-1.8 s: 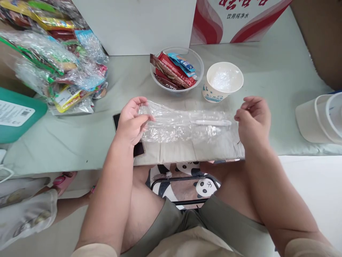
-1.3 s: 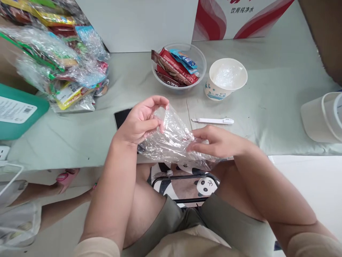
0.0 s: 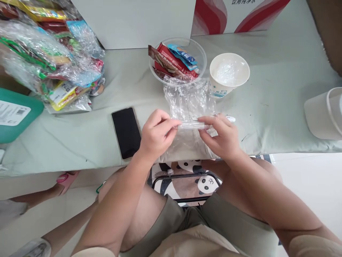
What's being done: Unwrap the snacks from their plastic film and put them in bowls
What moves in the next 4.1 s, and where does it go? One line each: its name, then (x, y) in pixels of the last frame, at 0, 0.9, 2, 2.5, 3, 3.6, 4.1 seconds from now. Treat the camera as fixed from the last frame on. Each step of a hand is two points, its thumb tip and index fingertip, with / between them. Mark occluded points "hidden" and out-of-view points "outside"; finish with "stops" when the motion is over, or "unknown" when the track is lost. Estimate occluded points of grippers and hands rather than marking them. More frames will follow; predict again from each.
clear plastic film sheet: (189, 118) (190, 125) (187, 126) (190, 124) (194, 125) hidden hidden
left hand: (173, 125)/(182, 126) (182, 120)/(178, 120) (177, 125)/(176, 109) (188, 131)/(192, 113) (193, 131)/(191, 120) (184, 126)/(183, 128) (68, 100)/(94, 119)
right hand: (201, 129)/(195, 124) (199, 124)/(199, 111) (195, 129)/(198, 115) (195, 127)/(195, 118) (198, 126)/(199, 122) (225, 70)/(231, 69) unknown

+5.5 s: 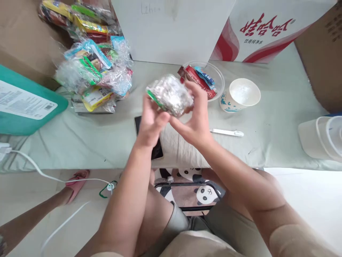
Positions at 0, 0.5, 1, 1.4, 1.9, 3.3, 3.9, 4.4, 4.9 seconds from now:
bunch of green biscuit packets: (169, 96) (185, 115) (189, 115) (191, 118) (192, 119) (189, 114) (206, 124) (211, 126) (213, 128)
clear plastic film wrapper of the biscuits: (170, 94) (189, 114) (193, 114) (197, 117) (198, 119) (192, 114) (218, 124) (233, 122) (242, 127)
white utility knife: (227, 132) (222, 132) (220, 134) (206, 137) (203, 135) (232, 144) (251, 140) stops
left hand: (169, 114)/(161, 92) (188, 126)/(178, 100) (194, 127)/(183, 101) (191, 127)/(192, 113) (193, 127)/(193, 114) (183, 109)/(178, 104) (213, 136)/(205, 118) (213, 121)/(210, 113) (210, 124)/(210, 114)
right hand: (166, 114)/(180, 81) (226, 135)/(225, 127) (221, 139)/(214, 139) (207, 140)/(199, 143) (201, 141)/(197, 144) (235, 148)/(230, 144) (211, 133)/(214, 117) (220, 129)/(217, 131) (228, 133)/(224, 126)

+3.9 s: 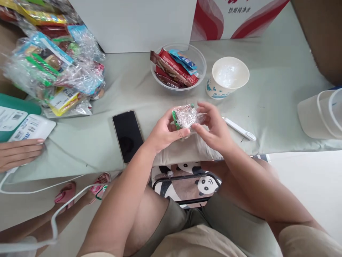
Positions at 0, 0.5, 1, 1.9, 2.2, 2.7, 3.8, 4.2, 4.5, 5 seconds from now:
bunch of green biscuit packets: (185, 117) (190, 118) (191, 120) (191, 121) (194, 122) (190, 120) (195, 124) (197, 126) (197, 129) (196, 125)
clear plastic film wrapper of the biscuits: (186, 116) (192, 118) (194, 120) (194, 120) (196, 121) (194, 120) (197, 123) (199, 126) (200, 128) (200, 123)
left hand: (192, 129)/(185, 110) (189, 112)/(192, 104) (185, 117)/(192, 105) (181, 111)/(191, 113) (192, 113)/(195, 111) (183, 110)/(191, 108) (194, 118)/(195, 112) (197, 123)/(197, 114) (195, 118)/(197, 116) (192, 119)/(186, 110)
right hand: (193, 126)/(197, 107) (203, 121)/(202, 122) (208, 125)/(206, 116) (214, 120)/(208, 124) (205, 123)/(204, 121) (201, 126)/(204, 128) (197, 129)/(199, 121) (205, 127)/(205, 131) (213, 121)/(208, 127) (206, 123)/(206, 130)

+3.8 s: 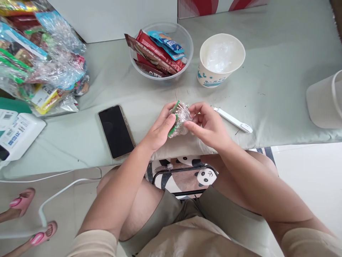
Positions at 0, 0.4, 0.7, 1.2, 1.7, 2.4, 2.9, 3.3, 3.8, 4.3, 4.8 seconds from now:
bunch of green biscuit packets: (179, 119) (180, 121) (181, 124) (181, 120) (179, 118) (181, 129) (179, 133) (178, 136) (175, 135) (179, 132) (173, 130)
clear plastic film wrapper of the biscuits: (182, 117) (183, 121) (184, 123) (185, 117) (185, 114) (183, 125) (185, 129) (182, 131) (183, 128) (182, 126) (180, 127)
left hand: (175, 112)/(181, 104) (179, 117)/(183, 107) (176, 112)/(184, 109) (174, 113)/(173, 103) (169, 109)/(172, 114) (185, 126)/(182, 115) (184, 126)/(183, 118) (184, 126)/(182, 123) (177, 122)/(180, 118) (176, 120)/(179, 117) (175, 112)/(176, 118)
right hand: (180, 124)/(185, 114) (186, 122)/(190, 126) (193, 114)/(193, 120) (189, 117)/(191, 124) (192, 123)/(195, 105) (188, 121)/(185, 121) (190, 115)/(192, 121) (186, 122)/(187, 126) (188, 118)/(189, 120) (189, 117)/(193, 124) (192, 121)/(188, 122)

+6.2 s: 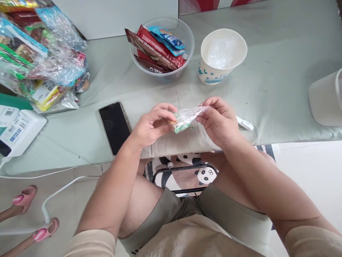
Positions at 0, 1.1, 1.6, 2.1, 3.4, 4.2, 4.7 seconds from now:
bunch of green biscuit packets: (183, 121) (183, 110) (190, 116) (192, 112) (181, 127) (177, 112) (186, 115)
clear plastic film wrapper of the biscuits: (189, 116) (179, 99) (184, 109) (183, 103) (173, 114) (156, 107) (161, 110)
left hand: (177, 128)/(173, 125) (176, 111)/(171, 116) (178, 114)/(172, 118) (163, 116)/(160, 121) (158, 98)/(157, 103) (129, 86)/(125, 96) (142, 86)/(138, 104)
right hand: (200, 108)/(205, 108) (183, 125)/(191, 97) (184, 123)/(193, 113) (184, 121)/(197, 111) (185, 134)/(187, 124) (180, 124)/(179, 104) (202, 118)/(198, 114)

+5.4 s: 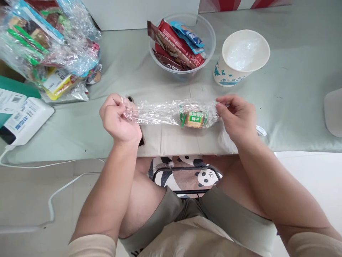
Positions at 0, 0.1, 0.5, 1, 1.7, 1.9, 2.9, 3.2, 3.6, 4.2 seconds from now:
bunch of green biscuit packets: (193, 116) (197, 112) (201, 111) (201, 111) (200, 114) (201, 111) (201, 111) (203, 114) (200, 118) (200, 118)
clear plastic film wrapper of the biscuits: (172, 114) (173, 110) (179, 112) (187, 116) (200, 120) (198, 119) (198, 119) (198, 122) stops
black smartphone: (134, 125) (134, 125) (134, 125) (134, 125) (127, 116) (126, 123) stops
left hand: (130, 104)/(119, 115) (127, 107)/(117, 116) (132, 106)/(130, 126) (189, 113)/(185, 94) (159, 125)/(154, 136) (176, 113)/(169, 112) (180, 103)/(173, 87) (172, 86)/(166, 102) (161, 87)/(161, 100) (199, 167)/(203, 156)
right hand: (216, 104)/(215, 103) (220, 100)/(221, 99) (212, 112)/(210, 96) (219, 122)/(213, 128) (248, 109)/(236, 109) (236, 103)/(238, 89) (219, 124)/(212, 96) (231, 128)/(217, 124) (248, 139)/(242, 149) (238, 140)/(234, 141)

